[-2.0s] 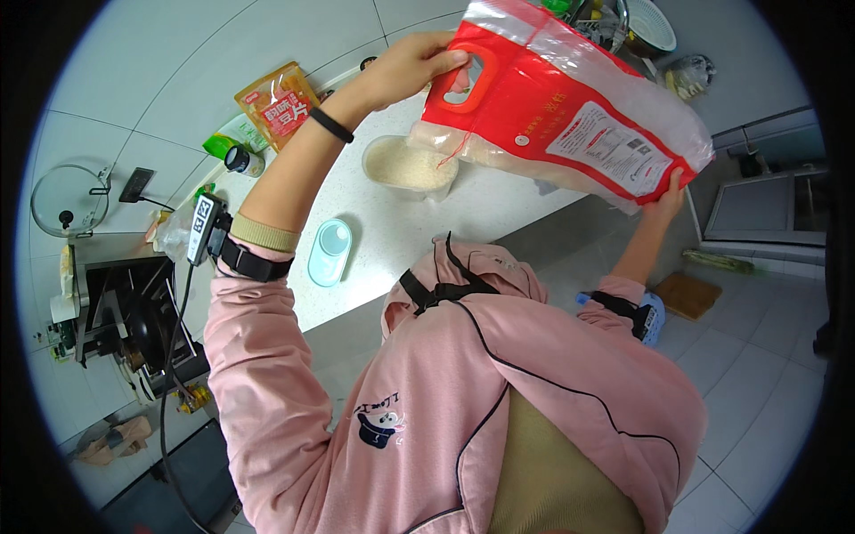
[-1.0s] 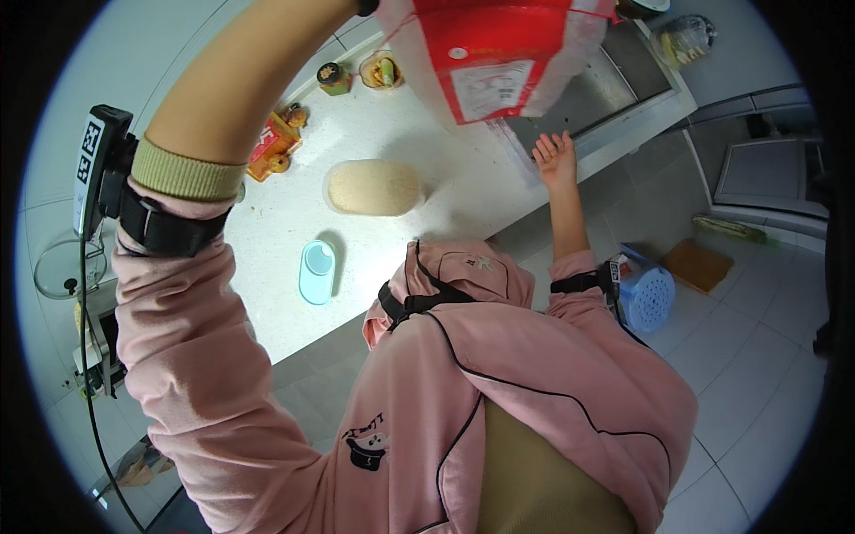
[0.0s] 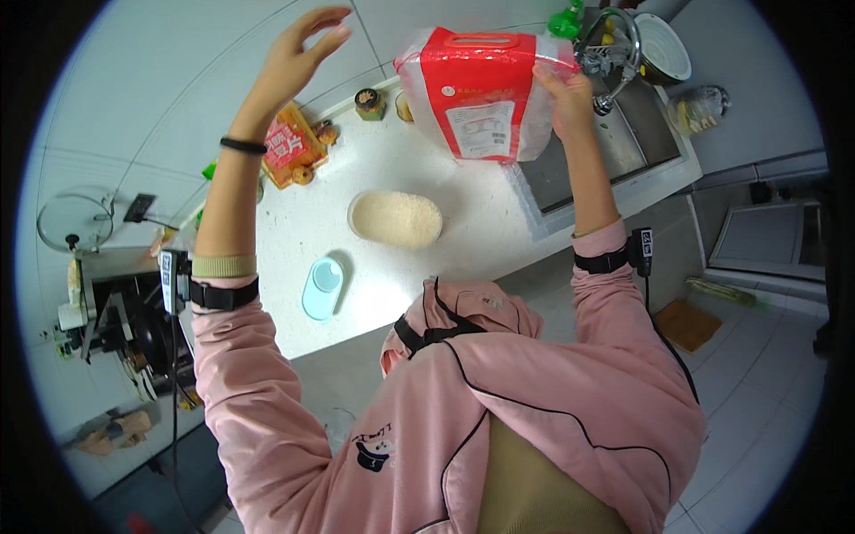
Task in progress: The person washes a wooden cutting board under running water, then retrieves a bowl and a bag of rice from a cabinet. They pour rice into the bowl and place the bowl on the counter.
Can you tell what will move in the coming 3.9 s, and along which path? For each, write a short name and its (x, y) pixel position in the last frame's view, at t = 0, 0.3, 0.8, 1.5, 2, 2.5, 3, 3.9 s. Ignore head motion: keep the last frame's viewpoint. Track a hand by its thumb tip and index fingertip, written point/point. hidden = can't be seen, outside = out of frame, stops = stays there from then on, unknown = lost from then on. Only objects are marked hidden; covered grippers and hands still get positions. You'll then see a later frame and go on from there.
red and clear rice bag: (481, 96) (466, 92) (445, 107) stops
clear oval rice container: (395, 219) (395, 219) (395, 219) (390, 218) (373, 216) (366, 212) (373, 209) (341, 174)
left hand: (344, 31)/(349, 16) (320, 212)/(308, 168) (330, 204)/(355, 177) (324, 204)/(362, 191) (310, 209)/(349, 192) (310, 209)/(348, 192) (315, 209)/(352, 194) (293, 180)/(325, 163)
right hand: (534, 68)/(533, 58) (532, 50)/(528, 42) (461, 203)/(446, 186) (441, 203)/(420, 193) (422, 196)/(402, 192) (416, 190)/(397, 188) (441, 186)/(409, 188) (404, 138)/(374, 142)

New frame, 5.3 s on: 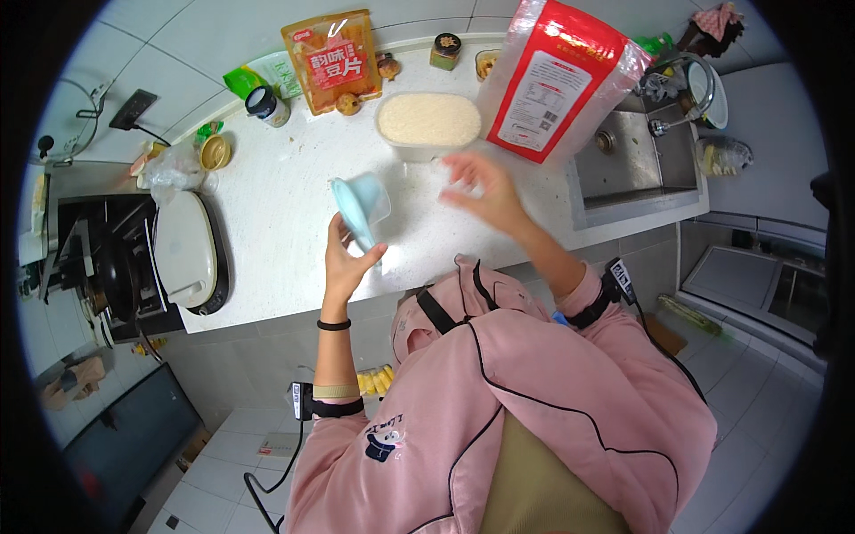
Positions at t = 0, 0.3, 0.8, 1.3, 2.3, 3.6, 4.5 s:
red and clear rice bag: (554, 83) (554, 83) (554, 83) (554, 83) (554, 83) (560, 76) (530, 104)
light blue lid with clear cup: (357, 214) (438, 133) (436, 90) (424, 117) (425, 114) (384, 180) (384, 180)
left hand: (386, 246)/(343, 213) (468, 172)/(425, 134) (339, 108)/(328, 96) (400, 153)/(380, 93) (395, 151)/(389, 91) (345, 236)/(296, 184) (362, 252)/(326, 199)
right hand: (447, 194)/(446, 157) (465, 180)/(445, 143) (448, 133)/(459, 76) (443, 159)/(439, 92) (442, 159)/(454, 81) (599, 81)/(605, 79) (504, 196)/(535, 147)

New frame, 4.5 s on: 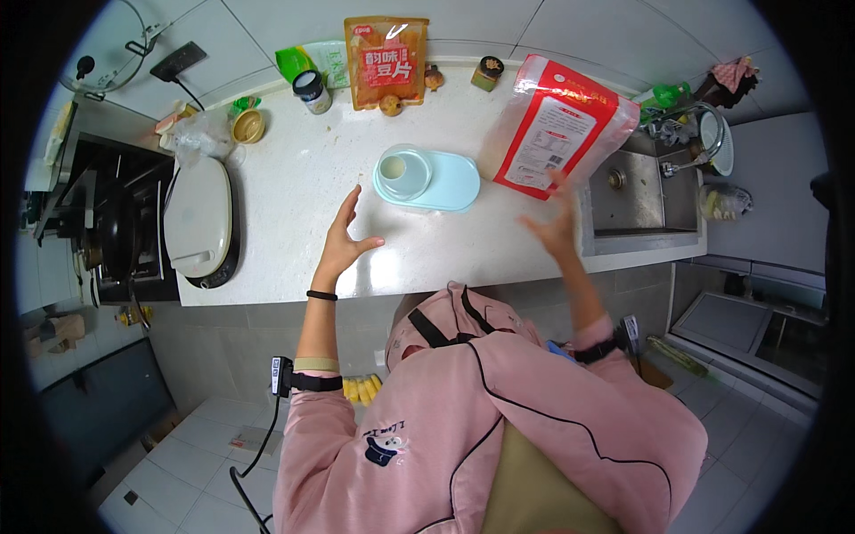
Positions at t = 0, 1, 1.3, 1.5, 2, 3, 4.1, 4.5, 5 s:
clear oval rice container: (426, 194) (312, 396) (251, 409) (242, 403) (230, 406) (373, 328) (378, 260) (377, 244) hidden
light blue lid with clear cup: (426, 179) (310, 386) (253, 401) (244, 393) (228, 394) (373, 324) (382, 255) (378, 240) hidden
dark cabinet door: hidden hidden (331, 307) (331, 307) (360, 312) (442, 313) stops
left hand: (388, 246)/(359, 189) (331, 414)/(297, 360) (264, 419)/(248, 390) (243, 415)/(226, 387) (240, 427)/(220, 397) (355, 325)/(373, 304) (366, 256)/(365, 237) (354, 276)/(358, 256) (326, 329)/(335, 312)
right hand: (527, 213)/(561, 172) (353, 403)/(326, 343) (292, 402)/(276, 358) (369, 291)/(359, 294) (370, 296)/(365, 293) (365, 338)/(395, 322) (369, 259)/(396, 263) (368, 239)/(386, 237) (368, 307)/(376, 303)

